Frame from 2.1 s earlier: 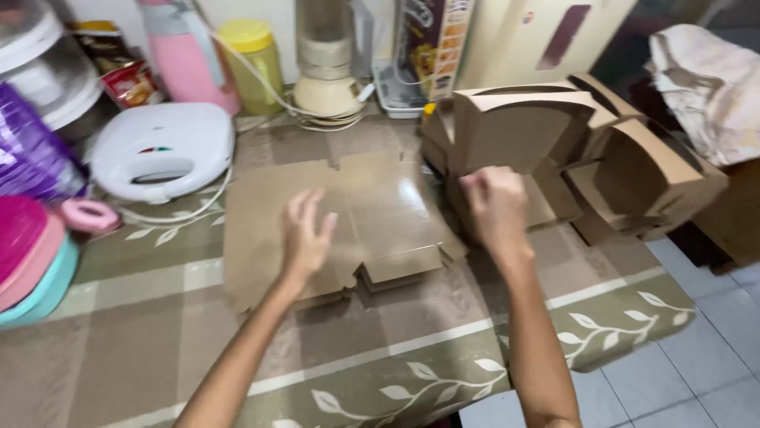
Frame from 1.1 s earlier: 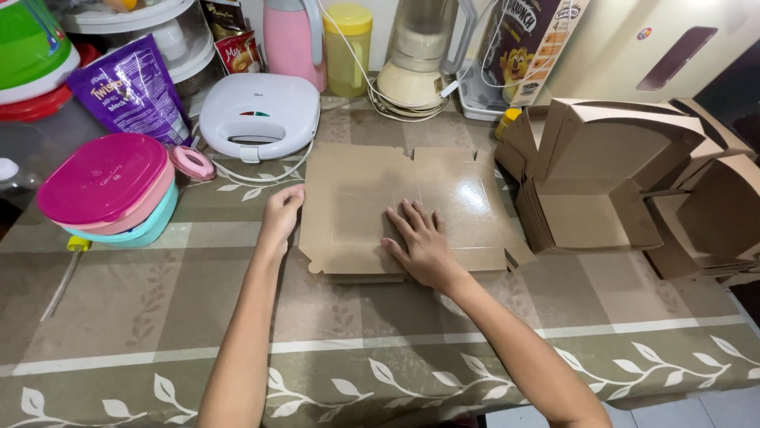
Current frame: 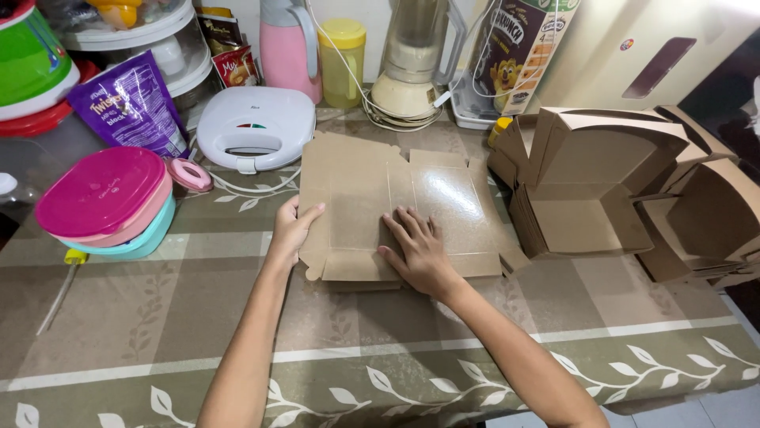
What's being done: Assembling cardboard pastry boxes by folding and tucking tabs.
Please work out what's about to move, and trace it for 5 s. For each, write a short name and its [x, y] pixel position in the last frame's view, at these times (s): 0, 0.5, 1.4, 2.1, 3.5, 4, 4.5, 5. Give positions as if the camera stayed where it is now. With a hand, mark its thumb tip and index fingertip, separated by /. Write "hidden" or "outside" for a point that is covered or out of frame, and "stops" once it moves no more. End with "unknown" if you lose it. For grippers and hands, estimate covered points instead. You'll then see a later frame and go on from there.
brown cardboard pastry box blank: [398, 212] [337, 183] [398, 191] [393, 194] [392, 194] [413, 205] [409, 202] [403, 192]
left hand: [324, 204]/[318, 196] [322, 193]/[283, 209] [362, 246]/[374, 243] [373, 230]/[362, 228] [351, 254]/[350, 251] [359, 294]/[364, 242] [340, 228]/[329, 221] [351, 182]/[329, 153]
right hand: [378, 248]/[383, 216] [368, 272]/[364, 241] [457, 254]/[455, 232] [418, 225]/[421, 219] [451, 251]/[461, 214] [485, 261]/[488, 263] [480, 243]/[481, 227] [459, 182]/[478, 158]

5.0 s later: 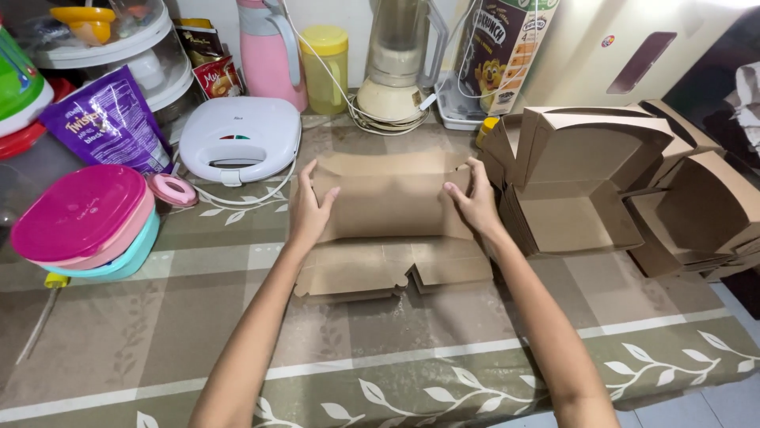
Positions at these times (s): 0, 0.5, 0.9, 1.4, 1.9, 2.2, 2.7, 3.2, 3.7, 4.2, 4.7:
brown cardboard pastry box blank: [389, 196] [384, 200] [384, 198] [387, 201] [369, 202] [374, 200] [358, 221] [361, 218] [388, 194] [391, 186] [391, 185]
left hand: [335, 189]/[312, 160] [386, 234]/[384, 239] [363, 239]/[365, 243] [327, 244]/[342, 243] [432, 260]/[380, 195] [369, 235]/[337, 195] [296, 192]/[231, 177] [408, 324]/[421, 268] [384, 276]/[380, 273] [380, 244]/[375, 246] [386, 243]/[370, 244]
right hand: [445, 184]/[463, 159] [396, 233]/[416, 172] [421, 235]/[443, 180] [440, 233]/[463, 201] [434, 231]/[443, 226] [378, 284]/[371, 260] [473, 230]/[448, 210] [456, 239]/[443, 233] [410, 283]/[419, 255] [410, 242]/[419, 248] [407, 239]/[419, 241]

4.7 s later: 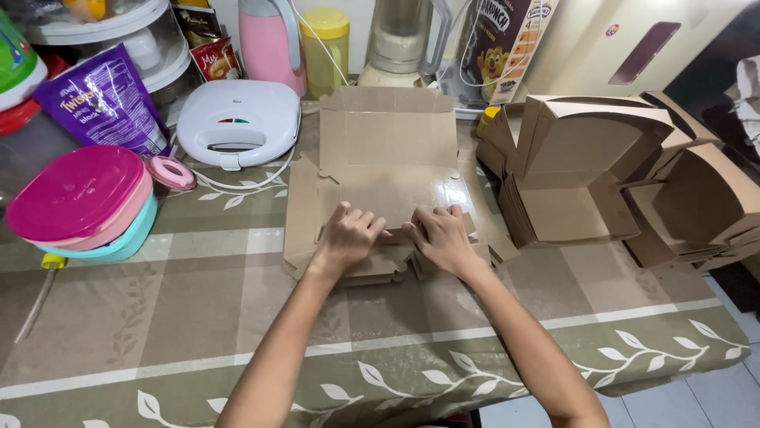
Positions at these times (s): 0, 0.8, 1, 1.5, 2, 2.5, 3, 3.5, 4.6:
left hand: [386, 230]/[370, 231] [386, 234]/[386, 214] [375, 232]/[375, 216] [334, 275]/[311, 184] [323, 210]/[318, 206] [343, 178]/[311, 152] [376, 201]/[385, 201] [356, 208]/[365, 214] [311, 188]/[286, 165]
right hand: [407, 226]/[419, 229] [417, 239]/[434, 187] [437, 239]/[451, 190] [471, 241]/[474, 238] [470, 208]/[470, 202] [450, 164]/[461, 144] [399, 197]/[419, 147] [420, 208]/[442, 158] [448, 192]/[469, 168]

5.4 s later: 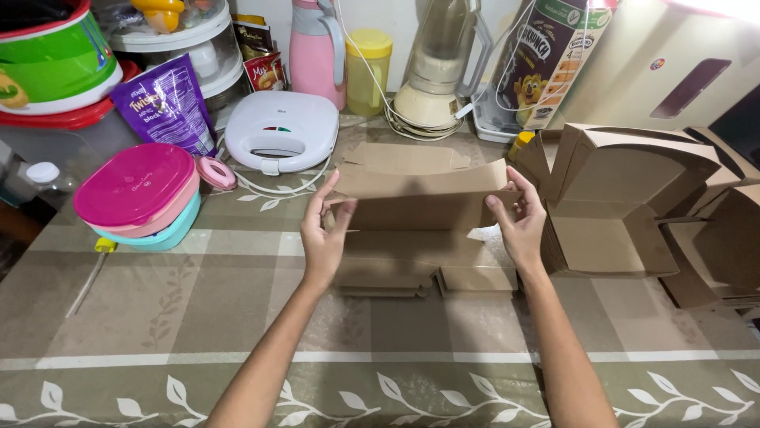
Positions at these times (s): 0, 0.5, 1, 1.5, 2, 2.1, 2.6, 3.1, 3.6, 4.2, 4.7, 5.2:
brown cardboard pastry box blank: [418, 194] [409, 192] [411, 195] [410, 195] [409, 196] [408, 196] [409, 197] [409, 193] [407, 208] [415, 202] [413, 205] [417, 200]
left hand: [352, 202]/[334, 175] [323, 197]/[322, 188] [346, 201]/[349, 191] [364, 209]/[347, 185] [362, 209]/[356, 198] [362, 208]/[357, 202] [354, 210]/[351, 201] [321, 201]/[333, 195] [335, 210]/[344, 200] [361, 211]/[353, 204] [354, 211]/[357, 207] [356, 183]/[358, 179]
right hand: [489, 197]/[513, 170] [488, 199]/[491, 188] [492, 200]/[495, 206] [485, 204]/[491, 216] [483, 205]/[487, 212] [481, 203]/[484, 205] [477, 204]/[481, 190] [492, 207]/[483, 203] [481, 204]/[477, 200] [466, 207]/[469, 193] [471, 200]/[472, 194] [476, 198]/[478, 194]

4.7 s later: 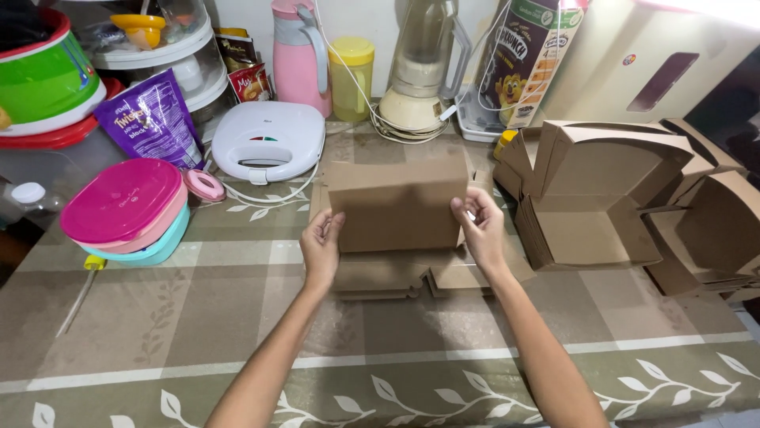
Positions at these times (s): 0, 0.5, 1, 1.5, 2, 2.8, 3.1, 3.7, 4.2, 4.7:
brown cardboard pastry box blank: [398, 208] [402, 203] [408, 188] [407, 174] [444, 142] [389, 150] [400, 158] [404, 163] [417, 162] [424, 169]
left hand: [340, 216]/[343, 212] [340, 188]/[342, 185] [356, 207]/[355, 198] [354, 208]/[350, 197] [358, 206]/[333, 174] [351, 202]/[341, 214] [361, 208]/[348, 218] [356, 206]/[352, 212] [354, 198]/[317, 169] [373, 212]/[323, 167]
right hand: [454, 200]/[455, 194] [460, 197]/[462, 194] [457, 206]/[462, 201] [458, 210]/[460, 208] [481, 193]/[484, 204] [475, 194]/[491, 185] [460, 199]/[467, 190] [459, 205]/[466, 210] [470, 196]/[476, 208] [483, 191]/[487, 205]

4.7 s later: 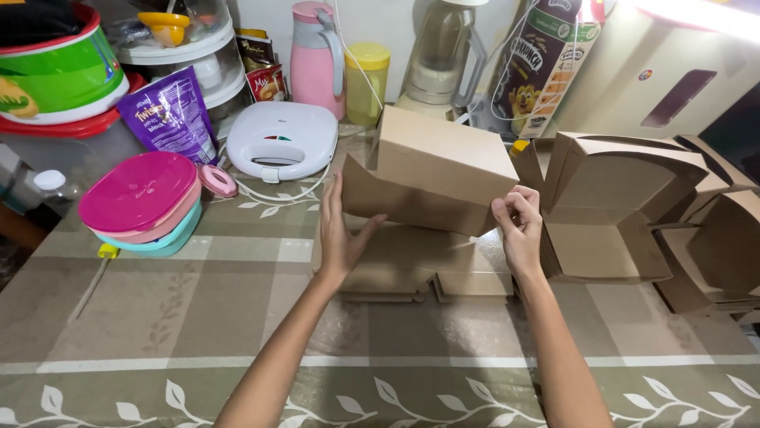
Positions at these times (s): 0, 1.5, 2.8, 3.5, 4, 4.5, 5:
brown cardboard pastry box blank: [437, 175] [414, 203] [424, 188] [415, 173] [416, 173] [491, 153] [382, 193]
left hand: [384, 216]/[337, 169] [364, 206]/[362, 194] [376, 209]/[365, 189] [366, 212]/[373, 209] [366, 212]/[373, 210] [387, 214]/[361, 189] [343, 191]/[322, 184]
right hand: [494, 200]/[498, 214] [453, 216]/[454, 224] [473, 212]/[474, 218] [477, 206]/[498, 188] [467, 212]/[463, 198] [496, 215]/[474, 201] [387, 277]/[398, 272]

